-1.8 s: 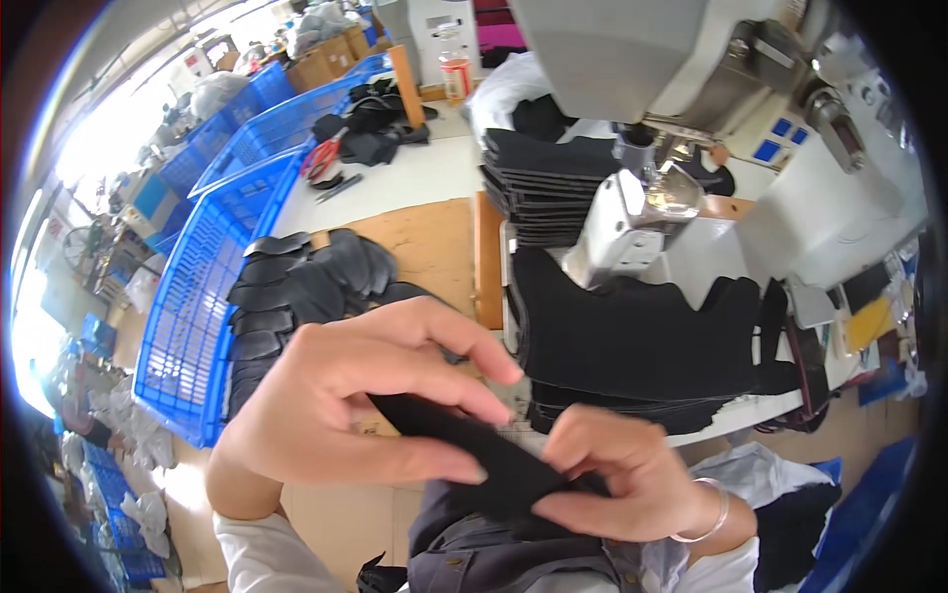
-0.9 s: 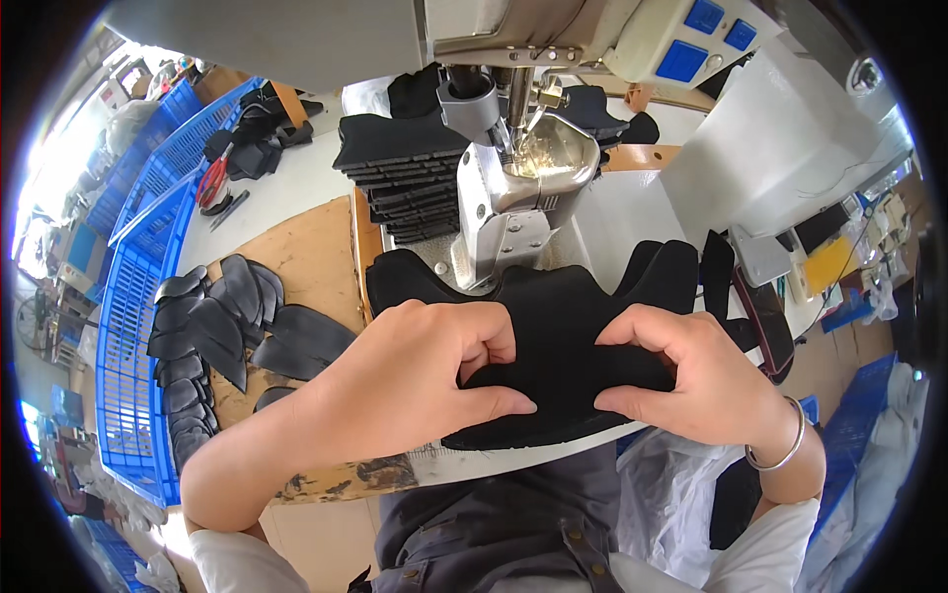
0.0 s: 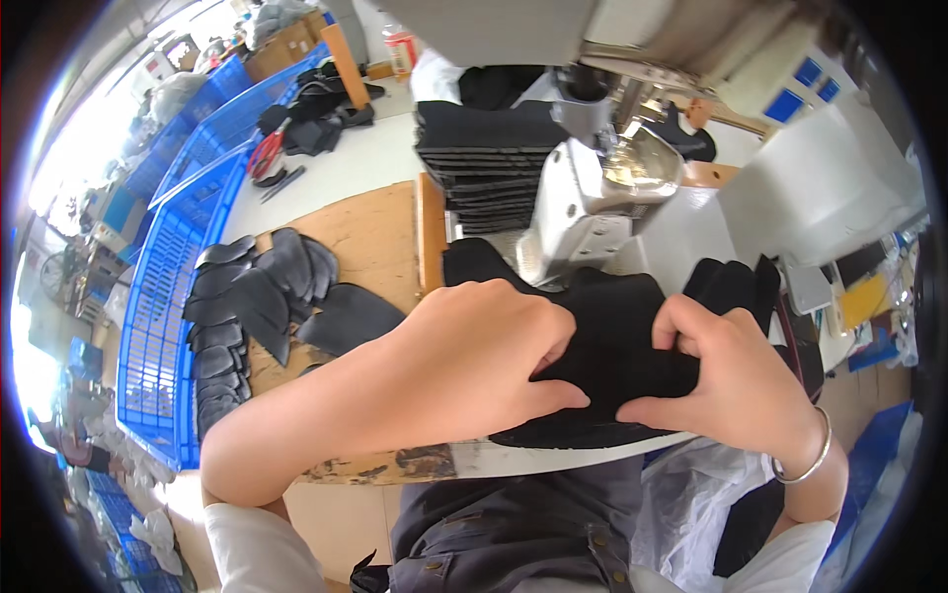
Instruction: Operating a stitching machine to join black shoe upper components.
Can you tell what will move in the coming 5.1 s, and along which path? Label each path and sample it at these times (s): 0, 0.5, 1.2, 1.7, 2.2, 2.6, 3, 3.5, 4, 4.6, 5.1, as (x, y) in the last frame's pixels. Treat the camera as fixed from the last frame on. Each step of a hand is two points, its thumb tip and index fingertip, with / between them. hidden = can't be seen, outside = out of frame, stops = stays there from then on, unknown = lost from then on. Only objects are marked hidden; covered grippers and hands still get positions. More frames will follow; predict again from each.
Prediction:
small black oval reinforcement piece: (615, 375) (616, 380) (633, 379) (641, 374) hidden hidden hidden hidden hidden hidden hidden
small black oval reinforcement piece: (341, 386) (341, 386) (341, 386) (341, 386) (341, 386) (341, 386) (341, 386) (341, 386) (360, 410) (619, 425) (625, 386)
black notched shoe upper panel: (607, 334) (607, 334) (607, 334) (607, 334) (598, 344) (574, 272) (544, 200) (507, 123) stops
left hand: (565, 393)/(517, 364) (551, 403)/(518, 379) (559, 442)/(617, 405) (568, 442)/(620, 404) (553, 437)/(530, 359) (430, 412)/(444, 335) (362, 106)/(369, 91) (408, 360)/(394, 349) (380, 442)/(379, 427) (550, 440)/(512, 441) (567, 417)/(533, 425)
right hand: (634, 415)/(676, 352) (636, 420)/(685, 355) (682, 389)/(718, 383) (686, 394)/(714, 377) (670, 417)/(683, 347) (703, 438)/(753, 387) (710, 411)/(728, 398) (566, 506)/(552, 508) (499, 511)/(484, 495) (656, 454)/(667, 432) (671, 390)/(679, 371)

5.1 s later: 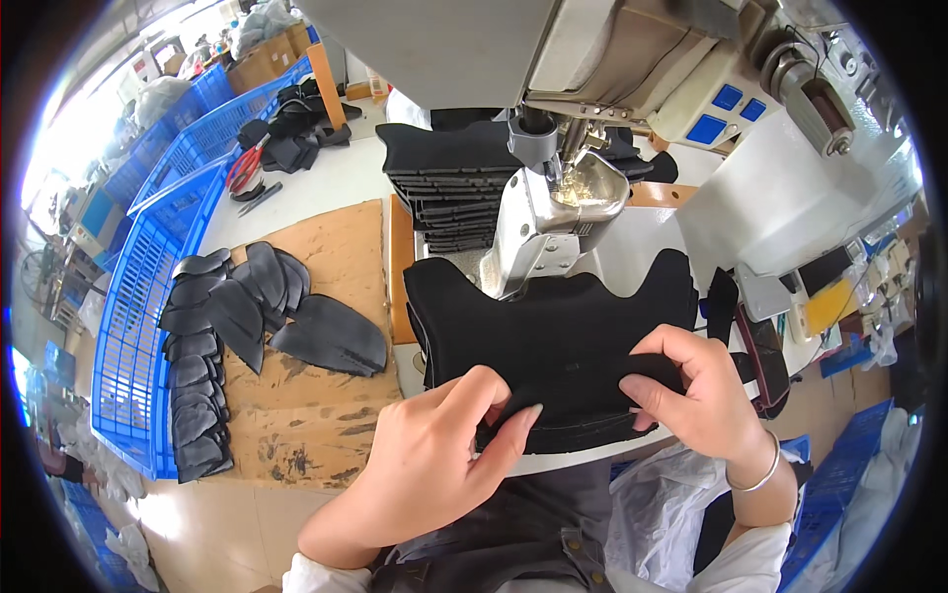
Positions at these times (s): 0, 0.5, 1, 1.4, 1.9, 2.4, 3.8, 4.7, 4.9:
small black oval reinforcement piece: (575, 388) (581, 365) (581, 366) (567, 366) (558, 367) (556, 368) (601, 369) hidden hidden
black notched shoe upper panel: (551, 334) (551, 334) (551, 334) (551, 334) (551, 334) (551, 334) (551, 334) (573, 342) (408, 327)
left hand: (523, 420)/(489, 427) (534, 390)/(478, 393) (535, 397)/(482, 398) (531, 389)/(482, 389) (519, 380)/(475, 377) (516, 385)/(475, 384) (541, 442)/(585, 389) (545, 412)/(549, 329) (275, 395)/(284, 311)
right hand: (623, 394)/(631, 376) (604, 397)/(627, 356) (603, 400)/(625, 357) (587, 405)/(616, 350) (590, 407)/(623, 352) (589, 406)/(630, 356) (636, 375)/(664, 366) (653, 373)/(642, 341) (633, 439)/(628, 418)

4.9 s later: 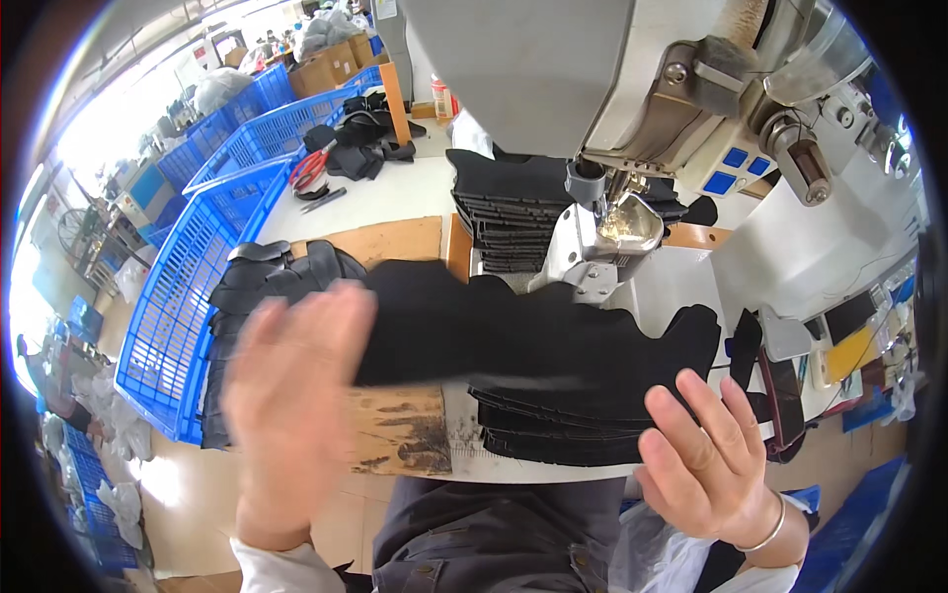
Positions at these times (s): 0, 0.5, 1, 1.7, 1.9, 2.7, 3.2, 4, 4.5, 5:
small black oval reinforcement piece: hidden hidden hidden hidden hidden (360, 393) (448, 488) (577, 481) (603, 390) (602, 388)
small black oval reinforcement piece: (379, 337) (379, 337) (361, 322) (365, 325) (367, 326) (296, 262) (366, 328) (377, 337) stops
black notched shoe upper panel: (459, 329) (550, 171) (517, 171) stops
left hand: (329, 374)/(351, 301) (527, 186)/(529, 173) (411, 368)/(432, 353) (412, 367)/(400, 355) (409, 378)/(400, 371) (259, 248)/(266, 253) (384, 372)/(363, 369) (561, 472)/(540, 448) (567, 411)/(511, 388) (564, 405)/(504, 379)
right hand: (648, 450)/(644, 427) (596, 462)/(584, 441) (436, 493)/(422, 455) (389, 457)/(399, 401) (388, 458)/(399, 403) (393, 453)/(373, 419) (485, 518)/(470, 503) (582, 518)/(578, 408) (633, 423)/(648, 404) (619, 418)/(640, 395)

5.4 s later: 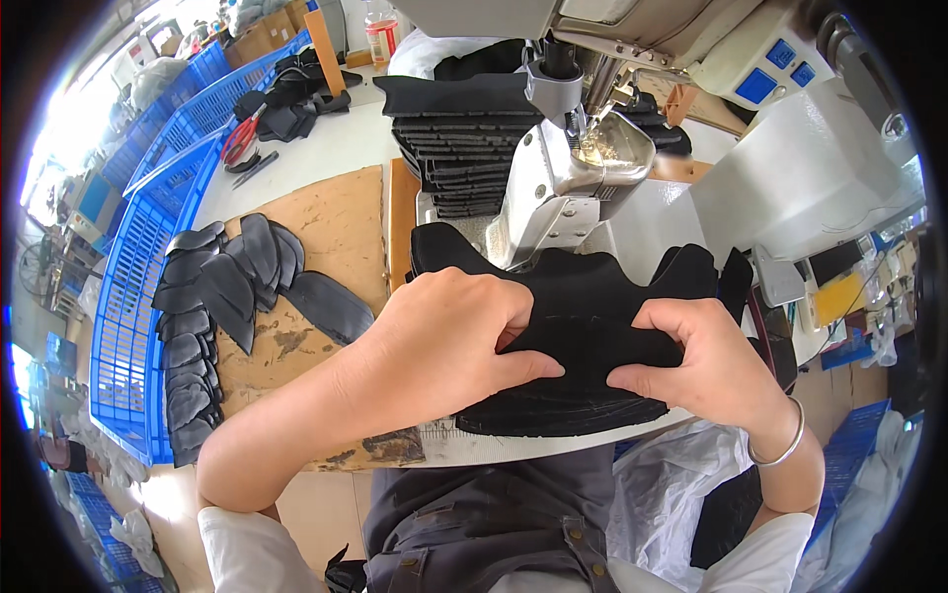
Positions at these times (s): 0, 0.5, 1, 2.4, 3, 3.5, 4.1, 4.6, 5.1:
small black oval reinforcement piece: (590, 347) (575, 346) (568, 348) (596, 349) hidden hidden hidden hidden hidden
black notched shoe upper panel: (570, 299) (570, 299) (570, 299) (570, 299) (561, 330) stops
left hand: (549, 370)/(480, 344) (529, 358)/(477, 340) (514, 362)/(481, 325) (558, 427)/(583, 362) (560, 436)/(538, 365) (584, 432)/(636, 365) (571, 403)/(654, 373) (596, 410)/(652, 375) (586, 409)/(651, 377)
right hand: (612, 381)/(635, 350) (593, 388)/(661, 359) (595, 389)/(651, 359) (662, 371)/(687, 344) (660, 428)/(683, 345) (758, 372)/(763, 361) (772, 352)/(776, 351) (639, 341)/(622, 314) (670, 307)/(664, 295)

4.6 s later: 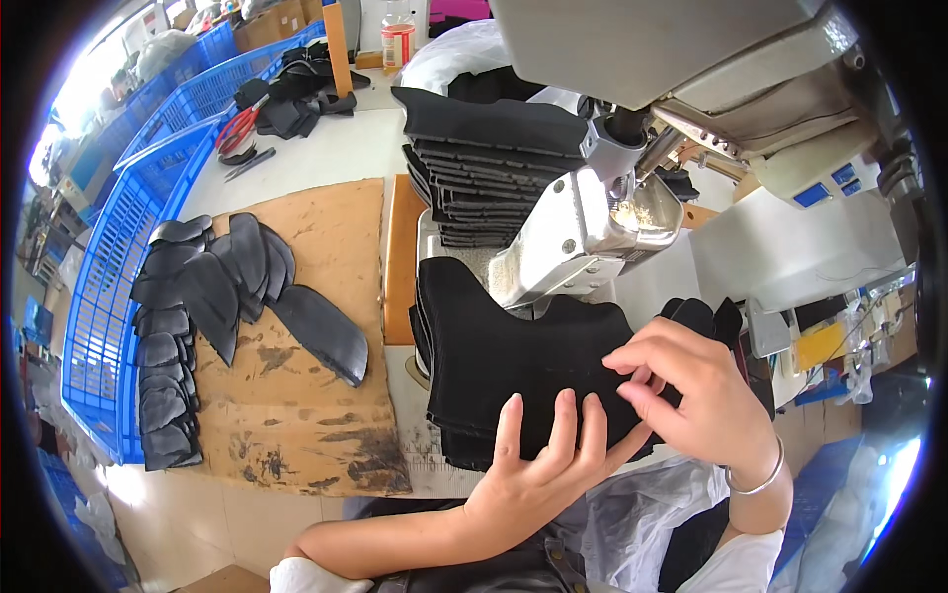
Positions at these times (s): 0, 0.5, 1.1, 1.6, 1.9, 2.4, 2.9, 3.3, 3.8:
right hand: (631, 388)/(618, 363) (661, 355)/(657, 344) (594, 376)/(591, 369) (596, 374)/(599, 369) (587, 367)/(594, 363) (566, 371)/(574, 365) (567, 356)/(572, 353) (568, 351)/(570, 353) (574, 361)/(582, 358)

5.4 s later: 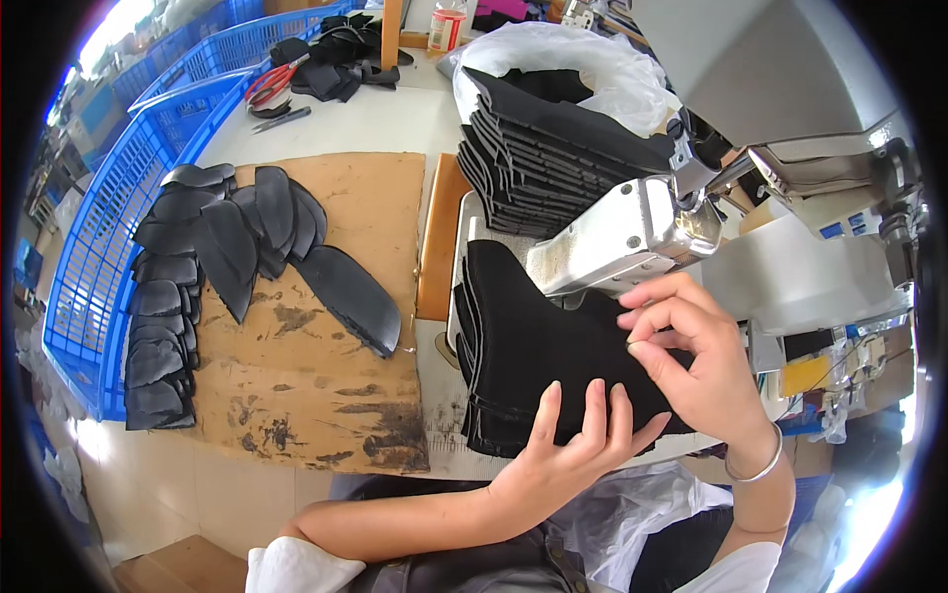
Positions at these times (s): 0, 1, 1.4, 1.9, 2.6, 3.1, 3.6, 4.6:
black notched shoe upper panel: (578, 356) (612, 358) (616, 357) (633, 369) (599, 363) (593, 362) (490, 306) (548, 123)
left hand: (598, 438)/(658, 401) (592, 439)/(599, 350) (592, 433)/(597, 347) (591, 402)/(631, 383) (581, 454)/(609, 389) (583, 446)/(617, 377) (320, 341)/(398, 212) (380, 353)/(364, 336)
right hand: (631, 347)/(639, 343) (718, 409)/(724, 407) (691, 424)/(699, 406) (707, 424)/(720, 396) (642, 455)/(643, 457) (647, 433)/(666, 394) (607, 448)/(637, 384) (585, 480)/(586, 471)

